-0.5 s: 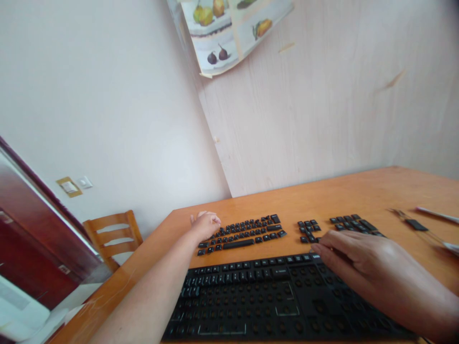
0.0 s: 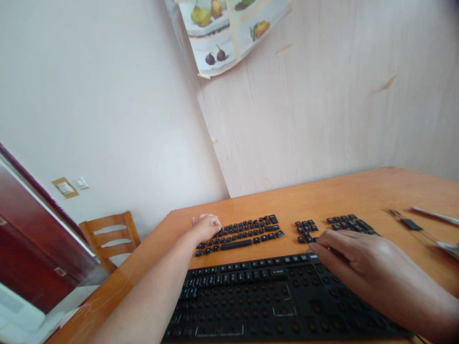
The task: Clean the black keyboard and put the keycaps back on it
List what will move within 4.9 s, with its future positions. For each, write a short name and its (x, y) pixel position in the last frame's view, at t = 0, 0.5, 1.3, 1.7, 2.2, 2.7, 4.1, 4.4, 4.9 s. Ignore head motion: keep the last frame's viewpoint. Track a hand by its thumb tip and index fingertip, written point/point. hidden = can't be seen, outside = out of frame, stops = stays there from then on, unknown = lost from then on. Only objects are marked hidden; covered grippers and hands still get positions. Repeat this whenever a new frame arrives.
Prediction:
small black keycap: (220, 229) (221, 222) (289, 281) (289, 277) (285, 280) (280, 300) (197, 290) (197, 293) (198, 295)
left hand: (219, 229)/(221, 230) (222, 220)/(222, 224) (291, 272)/(286, 257) (288, 281)/(283, 272) (290, 293)/(288, 279) (274, 310)/(282, 299) (198, 296)/(202, 289) (198, 297)/(204, 288) (196, 301)/(207, 290)

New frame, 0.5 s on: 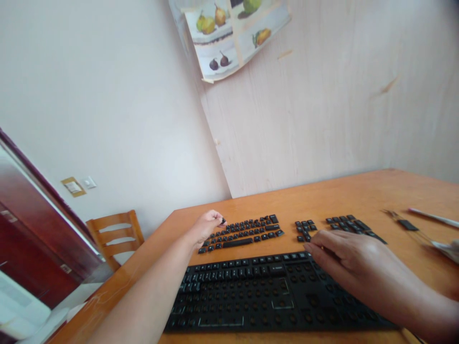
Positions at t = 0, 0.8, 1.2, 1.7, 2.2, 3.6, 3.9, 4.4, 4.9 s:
small black keycap: (223, 221) (286, 274) (286, 271) (282, 274) (277, 292) (200, 284) stops
left hand: (224, 219)/(224, 222) (288, 266)/(284, 253) (285, 274)/(280, 266) (286, 286)/(286, 273) (272, 302)/(279, 292) (201, 290)/(204, 283) (201, 290)/(206, 283) (199, 294)/(209, 284) (198, 293)/(209, 283)
right hand: (309, 252)/(320, 261) (298, 282)/(289, 289) (295, 282)/(287, 275) (294, 284)/(286, 280) (291, 297)/(286, 293) (297, 281)/(292, 280) stops

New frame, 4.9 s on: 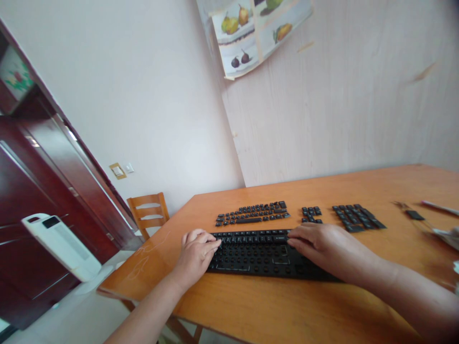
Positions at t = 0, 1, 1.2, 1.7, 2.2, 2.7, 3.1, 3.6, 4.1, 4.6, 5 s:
left hand: (216, 248)/(224, 244) (211, 253)/(223, 245) (212, 255)/(224, 247) (206, 250)/(218, 245) (208, 253)/(219, 249) (185, 233)/(190, 231) (189, 220)/(193, 223) (197, 218)/(200, 225) (201, 219)/(203, 222) stops
right hand: (293, 241)/(291, 244) (294, 240)/(292, 244) (294, 239)/(293, 244) (295, 238)/(295, 243) (296, 237)/(293, 241) (300, 229)/(295, 227) (286, 217)/(287, 219) (248, 206)/(249, 208) (243, 208)/(244, 209) stops

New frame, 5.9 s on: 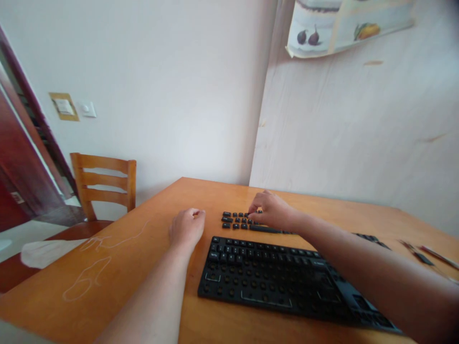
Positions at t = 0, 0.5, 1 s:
small black keycap: (247, 216) (249, 256) (248, 259)
right hand: (251, 217)/(252, 217) (251, 261)/(252, 260) (248, 262)/(251, 263)

